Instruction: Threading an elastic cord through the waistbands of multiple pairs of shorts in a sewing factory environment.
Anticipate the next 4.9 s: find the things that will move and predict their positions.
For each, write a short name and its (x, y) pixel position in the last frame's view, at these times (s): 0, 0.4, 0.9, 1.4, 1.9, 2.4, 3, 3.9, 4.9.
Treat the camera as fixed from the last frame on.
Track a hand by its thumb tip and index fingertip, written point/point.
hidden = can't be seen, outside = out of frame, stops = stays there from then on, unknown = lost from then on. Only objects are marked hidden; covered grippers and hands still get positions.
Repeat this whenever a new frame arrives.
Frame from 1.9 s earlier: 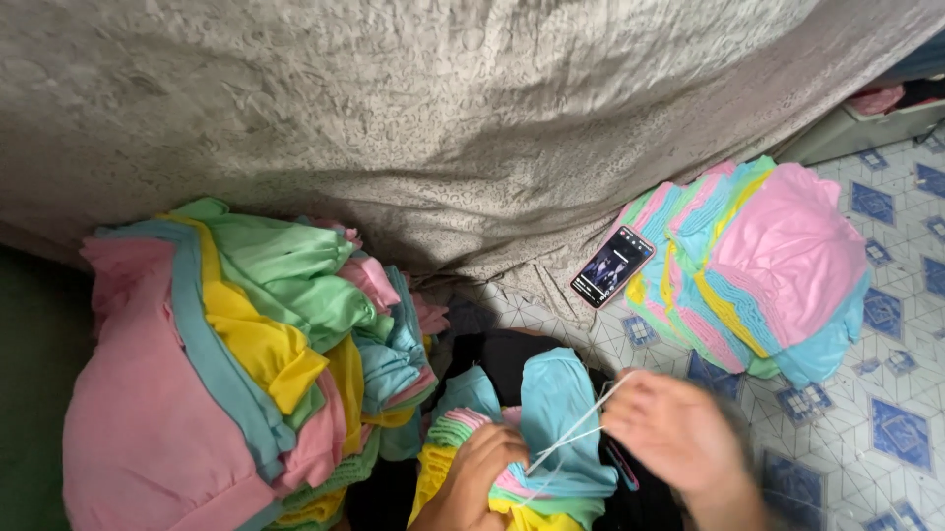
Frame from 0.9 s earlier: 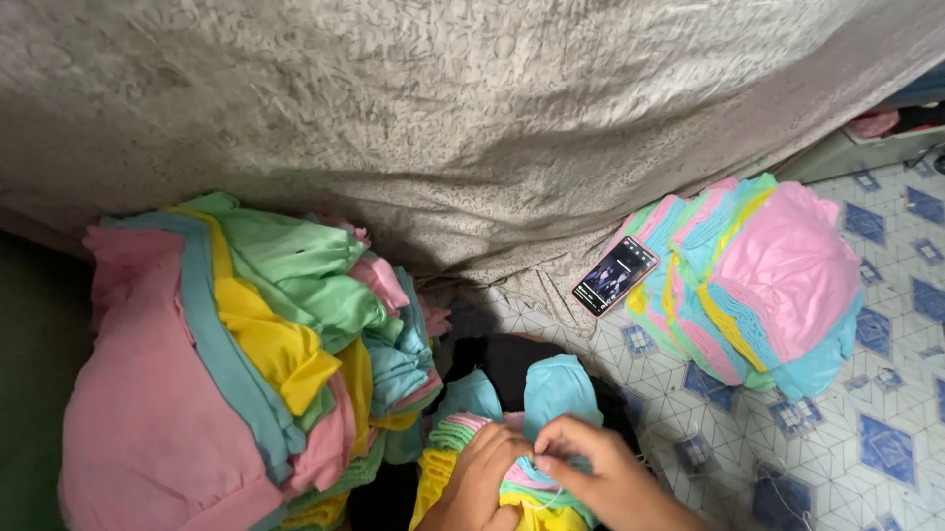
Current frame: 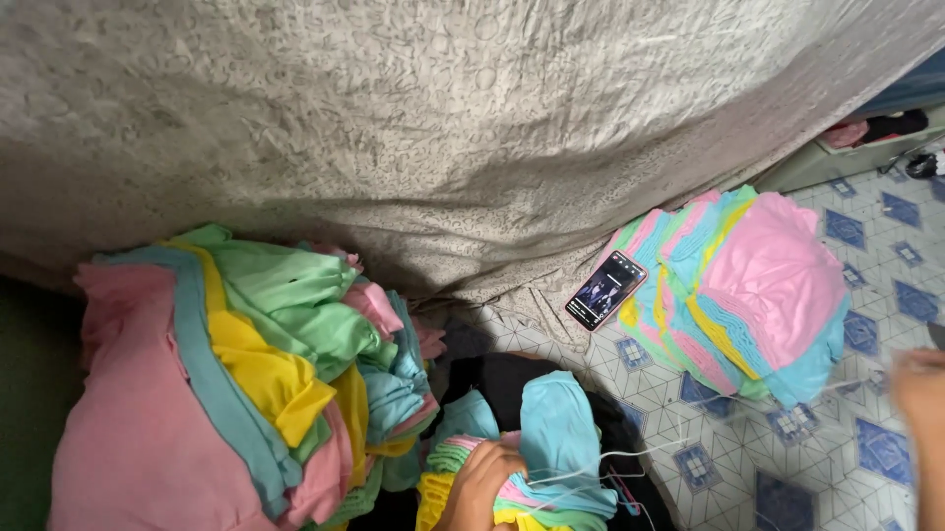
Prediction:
white cord: (650, 450) (534, 494) (584, 433) (632, 448) (554, 483) (663, 419) (614, 435) (577, 473) (578, 466)
thin needle: hidden hidden hidden hidden (539, 485) hidden hidden hidden (554, 468)
left hand: (512, 513)/(529, 478) (508, 499)/(526, 469) (507, 509)/(522, 476) (508, 507)/(522, 476) (511, 505)/(524, 472) (522, 513)/(533, 475) (525, 500)/(533, 470) (537, 516)/(540, 475) (528, 497)/(532, 469)
right hand: (825, 345)/(845, 335) (529, 476)/(521, 465) (649, 406)/(641, 404) (819, 355)/(838, 349) (533, 497)/(536, 496) (861, 323)/(866, 321) (544, 482)/(552, 478) (542, 485)/(594, 494) (575, 472)/(577, 480)

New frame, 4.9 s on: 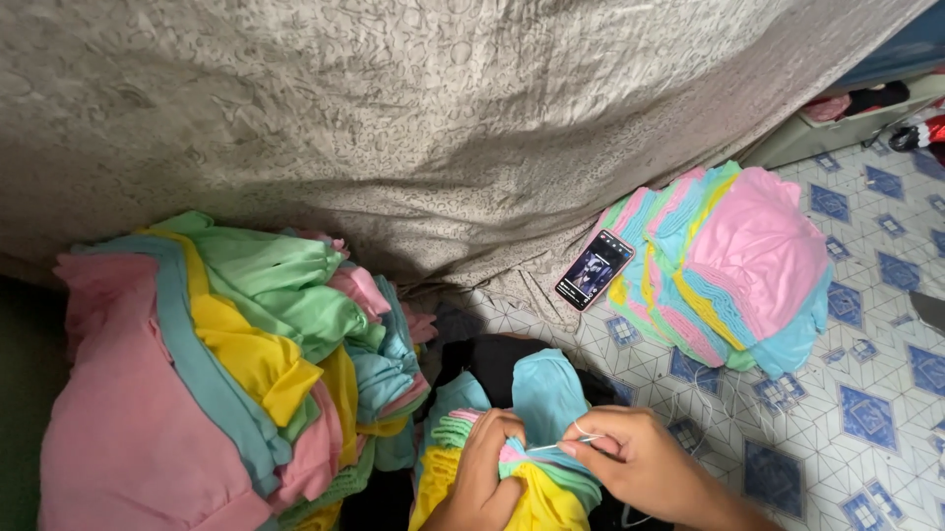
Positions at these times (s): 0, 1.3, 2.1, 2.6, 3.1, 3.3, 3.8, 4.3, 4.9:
bundle of pastel shorts: (514, 460) (514, 454) (516, 448) (516, 437) (516, 435) (518, 429) (515, 419) (517, 432) (510, 441)
white cord: (564, 444) (555, 422) (527, 410) (535, 394) (539, 387) (540, 385) (485, 266) (514, 242) (528, 297)
thin needle: (540, 447) hidden (532, 400) (560, 370) (650, 174) (680, 109) (531, 86) (539, 119) (539, 119)
left hand: (516, 476)/(520, 449) (531, 466)/(537, 439) (509, 421)/(515, 411) (513, 422)/(516, 413) (512, 421)/(514, 412) (510, 419)/(510, 413) (509, 425)/(511, 413) stops
right hand: (561, 449)/(564, 457) (544, 433)/(553, 441) (534, 411)/(528, 401) (581, 373)/(568, 376) unknown

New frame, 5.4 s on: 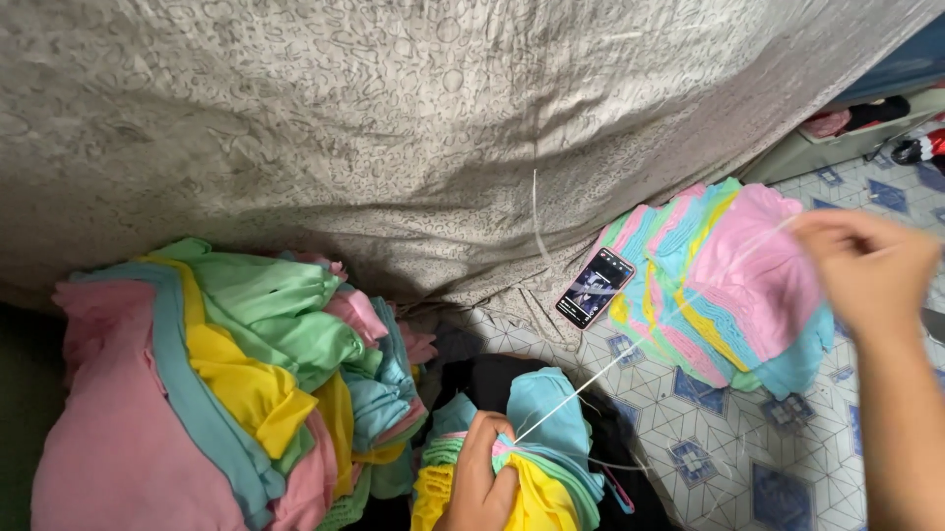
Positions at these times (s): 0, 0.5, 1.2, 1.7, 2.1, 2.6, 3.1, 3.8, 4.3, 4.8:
white cord: (628, 354) (566, 410) (583, 391) (650, 408) (631, 414) (546, 416) (629, 454) (562, 460) (596, 396) (659, 388)
left hand: (509, 461)/(511, 446) (512, 460)/(513, 445) (509, 464)/(510, 448) (508, 463)/(509, 450) (504, 457)/(507, 446) (506, 465)/(510, 446) (514, 461)/(517, 448) (519, 464)/(521, 451) (516, 470)/(518, 453) (504, 483)/(503, 464)
right hand: (818, 231)/(798, 218) (608, 353)/(601, 325) (666, 342)/(651, 347) (837, 306)/(851, 296) (520, 455)/(515, 449) (575, 402)/(574, 406) (902, 372)/(910, 344) (532, 462)/(535, 463) (678, 362)/(678, 367) (917, 279)/(902, 268)

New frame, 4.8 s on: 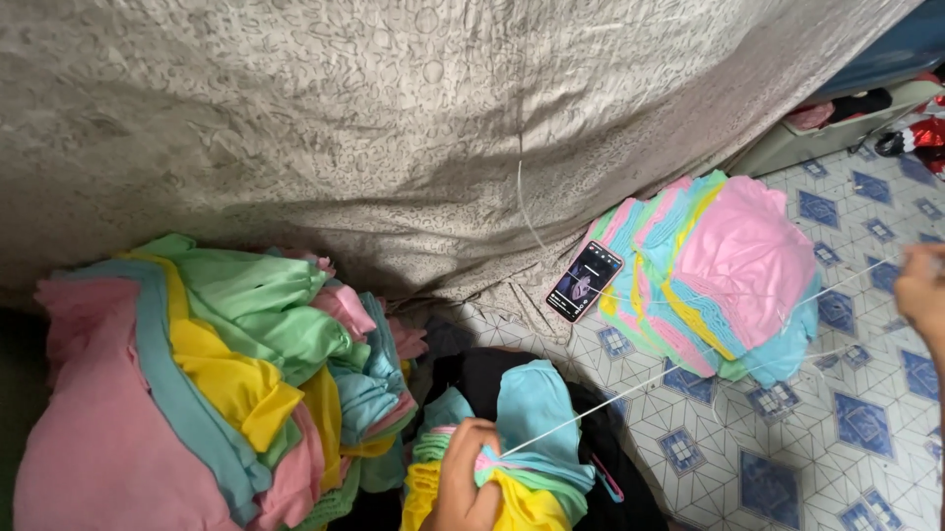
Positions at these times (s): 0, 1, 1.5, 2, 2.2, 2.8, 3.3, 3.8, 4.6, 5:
bundle of pastel shorts: (509, 460) (511, 486) stops
white cord: (650, 383) (537, 450) (550, 446) (553, 444) (560, 437) (539, 451) (536, 473) (525, 483) (549, 501) (565, 506)
pink and blue thread snips: (607, 479) (656, 475) (552, 480) (540, 481) (547, 483) (574, 467) (606, 499) (579, 515) (606, 496) (618, 485)
left hand: (495, 479)/(494, 460) (523, 442)/(514, 456) (526, 448)/(521, 449) (526, 448)/(522, 451) (514, 438)/(511, 441) (521, 450)/(519, 459) (541, 462)/(536, 479) (537, 472)/(523, 496) (566, 493)/(557, 506) (556, 486)/(548, 501)
right hand: (898, 271)/(884, 260) (652, 475)/(647, 476) (535, 477)/(561, 490) (519, 481)/(531, 496) (525, 477)/(553, 492) (528, 471)/(529, 486) (552, 470)/(542, 468) (529, 506)/(535, 510) (541, 525)/(581, 517) (558, 527)/(590, 516)

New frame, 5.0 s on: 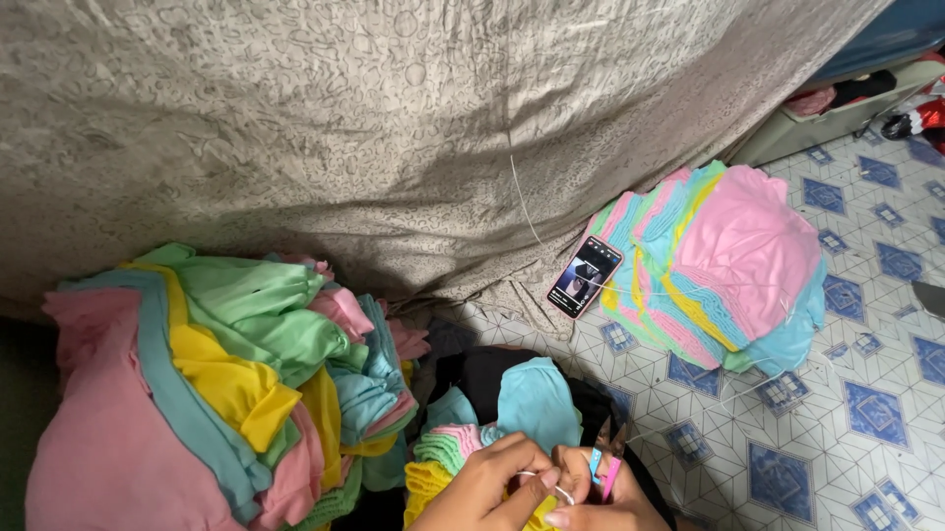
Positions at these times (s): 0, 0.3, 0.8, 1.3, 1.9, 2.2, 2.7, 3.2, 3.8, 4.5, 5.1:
bundle of pastel shorts: (499, 454) (499, 454) (499, 454) (499, 454) (525, 438) (516, 430) (518, 450) (504, 456) (501, 470) (445, 343) outside
white cord: (558, 488) (554, 474) (579, 444) (646, 433) (740, 387) (735, 380) (640, 431) (686, 391) stops
pink and blue thread snips: (605, 465) (632, 458) (676, 454) (762, 455) (797, 314) (784, 309) (681, 411) hidden hidden hidden hidden
left hand: (554, 472)/(546, 488) (547, 461)/(539, 482) (543, 433)/(538, 446) (587, 434)/(586, 437) (502, 502)/(504, 432) (492, 489)/(493, 421) (490, 493)/(512, 434) (487, 481)/(509, 427) (488, 494)/(484, 462) (467, 383)/(434, 343) (467, 416)/(508, 321)
right hand: (557, 513)/(589, 502) (562, 492)/(596, 492) (602, 471)/(618, 463) (684, 453)/(687, 441) (791, 331)/(806, 301) (768, 318)/(789, 317) (657, 436)/(661, 436) (609, 437)/(605, 421) (495, 498)/(492, 450) (488, 407)/(464, 345) (570, 459)/(539, 382)

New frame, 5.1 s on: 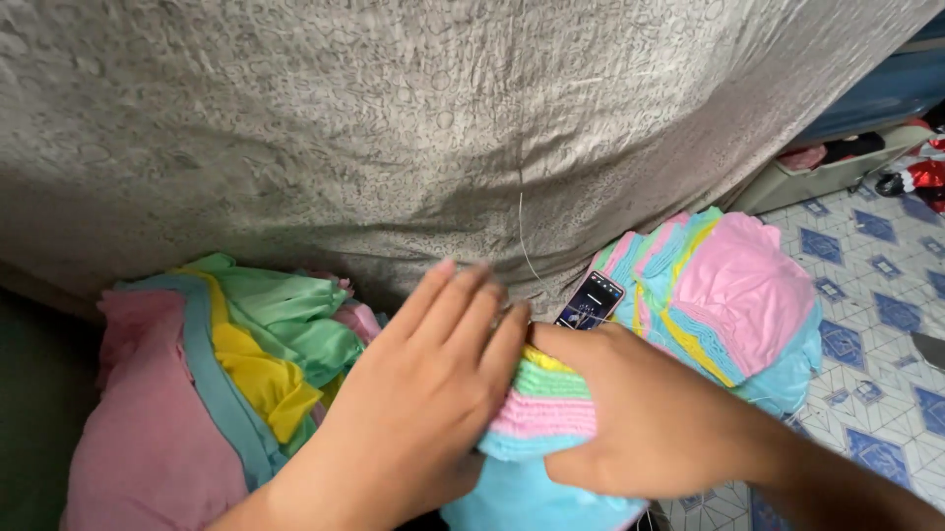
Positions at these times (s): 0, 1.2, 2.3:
bundle of pastel shorts: (539, 428) (503, 465) (499, 462)
left hand: (475, 397)/(513, 314) outside/(448, 501) (495, 460)/(510, 455)

